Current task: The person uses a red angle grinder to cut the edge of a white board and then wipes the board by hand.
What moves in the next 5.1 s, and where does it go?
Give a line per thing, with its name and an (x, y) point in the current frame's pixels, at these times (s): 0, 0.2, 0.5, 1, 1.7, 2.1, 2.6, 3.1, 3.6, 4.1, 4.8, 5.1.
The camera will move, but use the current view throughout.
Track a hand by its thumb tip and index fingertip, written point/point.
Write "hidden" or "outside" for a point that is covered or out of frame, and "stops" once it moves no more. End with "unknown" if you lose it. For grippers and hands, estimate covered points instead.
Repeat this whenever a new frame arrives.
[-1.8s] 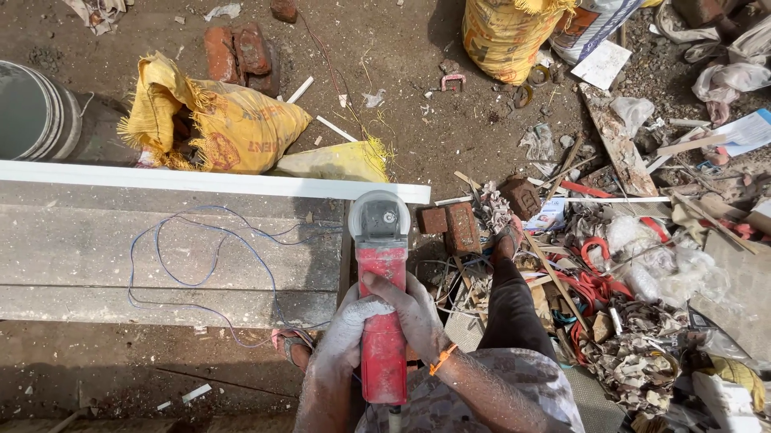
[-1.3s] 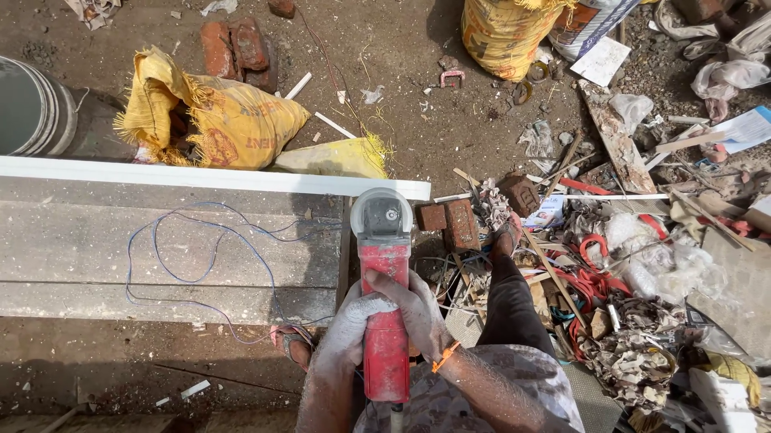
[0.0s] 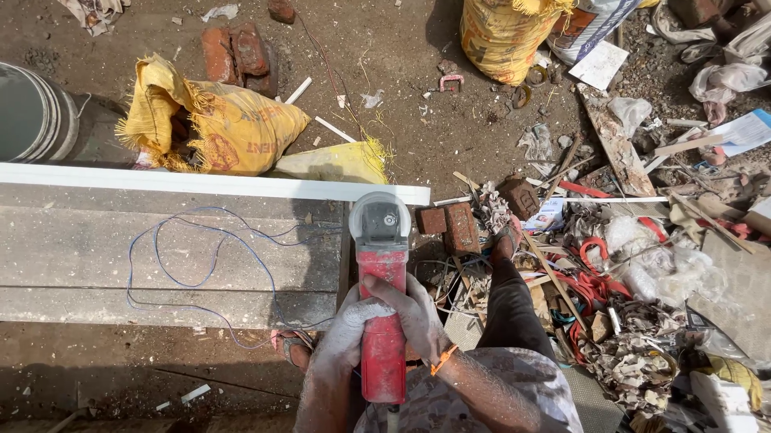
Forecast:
red angle grinder: (382, 296) (389, 292) (395, 293) (397, 293) (380, 293) (376, 291) (402, 292) (417, 296) (416, 295) (413, 292) (418, 295) (428, 296)
left hand: (387, 302)/(390, 272) (393, 300)/(398, 273) (398, 301)/(402, 274) (399, 299)/(406, 272) (387, 297)/(393, 272) (383, 297)/(385, 269) (413, 302)/(412, 268) (433, 309)/(427, 274) (432, 304)/(425, 272) (427, 301)/(423, 270) (435, 305)/(429, 275) (443, 305)/(435, 271)
right hand: (375, 280)/(372, 279) (381, 273)/(376, 272) (386, 277)/(381, 274) (391, 272)/(382, 274) (376, 273)/(372, 272) (373, 273)/(371, 272) (406, 276)/(393, 273) (425, 282)/(406, 280) (423, 279)/(405, 273) (418, 278)/(400, 279) (423, 280)/(404, 280) (434, 281)/(414, 279)

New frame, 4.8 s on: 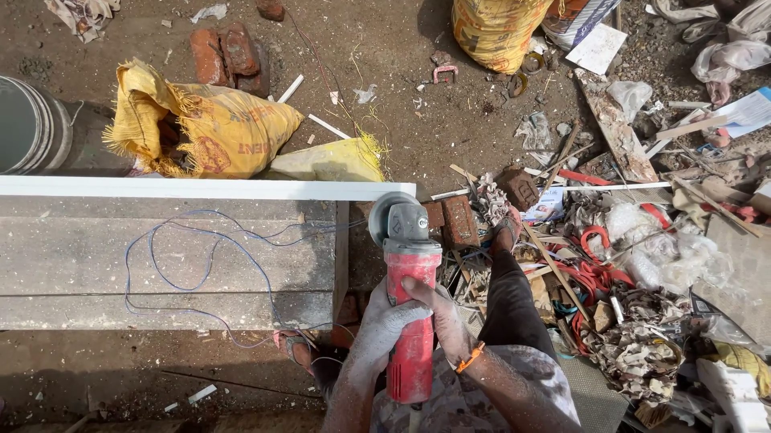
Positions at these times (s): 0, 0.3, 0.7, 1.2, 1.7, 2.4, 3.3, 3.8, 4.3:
red angle grinder: (411, 296) (420, 296) (405, 296) (384, 293) (417, 296) (418, 290) (420, 289) stops
left hand: (427, 306)/(422, 275) (436, 305)/(427, 270) (421, 309)/(415, 274) (394, 307)/(391, 271) (435, 311)/(427, 276) (438, 302)/(419, 270) (444, 296)/(424, 269) stops
right hand: (414, 281)/(397, 280) (426, 280)/(407, 278) (411, 283)/(394, 278) (383, 281)/(374, 271) (429, 285)/(411, 278) (432, 278)/(410, 274) (437, 278)/(411, 277) (441, 273)/(415, 274) (441, 271)/(414, 273)

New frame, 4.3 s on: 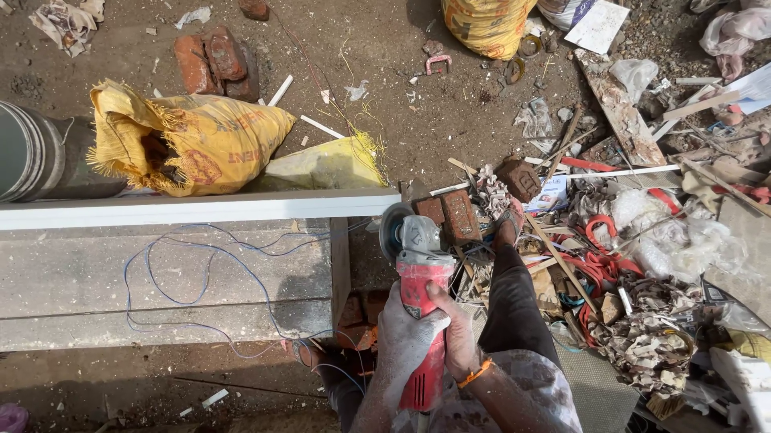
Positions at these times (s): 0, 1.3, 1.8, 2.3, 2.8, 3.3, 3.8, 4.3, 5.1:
right hand: (438, 288)/(411, 287) (434, 285)/(409, 284) (437, 281)/(408, 281) (430, 285)/(404, 285) (432, 283)/(408, 281) (439, 280)/(415, 278) (442, 280)/(417, 279) (446, 278)/(419, 280) (447, 274)/(416, 275)

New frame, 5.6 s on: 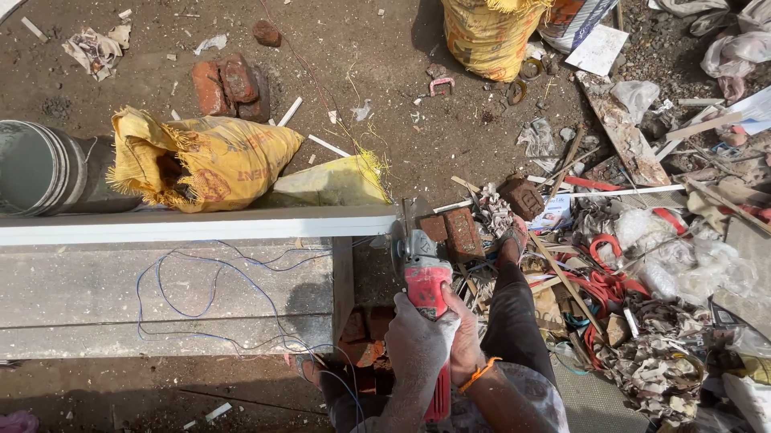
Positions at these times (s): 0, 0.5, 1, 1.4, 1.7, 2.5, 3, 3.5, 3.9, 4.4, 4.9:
red angle grinder: (428, 308) (429, 307) (429, 313) (426, 335) (430, 325) (433, 331) (382, 365) (359, 371) (388, 356) (424, 325) (433, 318)
left hand: (457, 313)/(415, 303) (454, 312)/(415, 303) (457, 318)/(419, 306) (452, 349)/(421, 324) (459, 335)/(420, 317) (459, 339)/(423, 323) (406, 388)/(374, 357) (383, 397)/(351, 370) (413, 382)/(375, 349) (453, 329)/(417, 319) (461, 326)/(421, 309)
right hand: (450, 287)/(419, 289) (451, 286)/(417, 296) (452, 292)/(416, 305) (449, 318)/(419, 318) (455, 306)/(424, 309) (456, 314)/(428, 318) (442, 286)/(438, 258) (403, 273)/(409, 218) (449, 309)/(443, 283) (450, 316)/(420, 323) (457, 308)/(429, 315)

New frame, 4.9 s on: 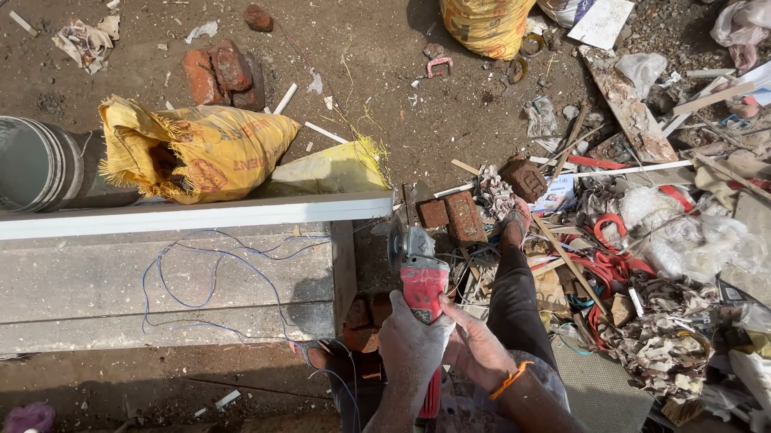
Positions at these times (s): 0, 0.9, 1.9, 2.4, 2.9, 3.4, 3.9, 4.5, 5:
left hand: (451, 316)/(411, 300) (452, 308)/(416, 299) (453, 305)/(415, 299) (453, 304)/(414, 298) (452, 300)/(413, 296) (453, 297)/(414, 294) (451, 300)/(411, 295) (448, 298)/(406, 290) (445, 305)/(405, 292)
right hand: (447, 298)/(419, 306) (448, 292)/(417, 299) (448, 291)/(421, 297) (447, 290)/(422, 293) (449, 289)/(425, 292) (450, 285)/(426, 288) (448, 285)/(424, 286) (452, 287)/(431, 294) (440, 290)/(418, 293)

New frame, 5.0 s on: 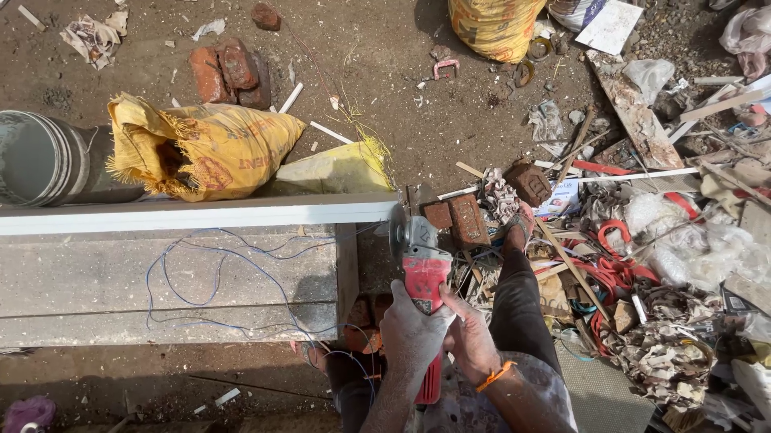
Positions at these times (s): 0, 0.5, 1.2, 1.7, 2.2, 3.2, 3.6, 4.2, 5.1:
red angle grinder: (424, 298) (415, 333) (416, 310) (417, 304) (422, 300) (424, 302) (424, 300) (427, 303) (409, 308)
left hand: (453, 304)/(413, 291) (437, 362)/(416, 317) (436, 323)/(415, 290) (441, 316)/(413, 286) (447, 309)/(415, 285) (453, 306)/(414, 289) (454, 309)/(417, 292) (453, 310)/(415, 296) (434, 321)/(408, 291)
right hand: (448, 289)/(425, 292) (420, 344)/(413, 323) (418, 303)/(403, 295) (425, 295)/(406, 289) (429, 289)/(410, 284) (436, 287)/(413, 284) (437, 288)/(414, 284) (438, 290)/(412, 288) (409, 304)/(400, 294)

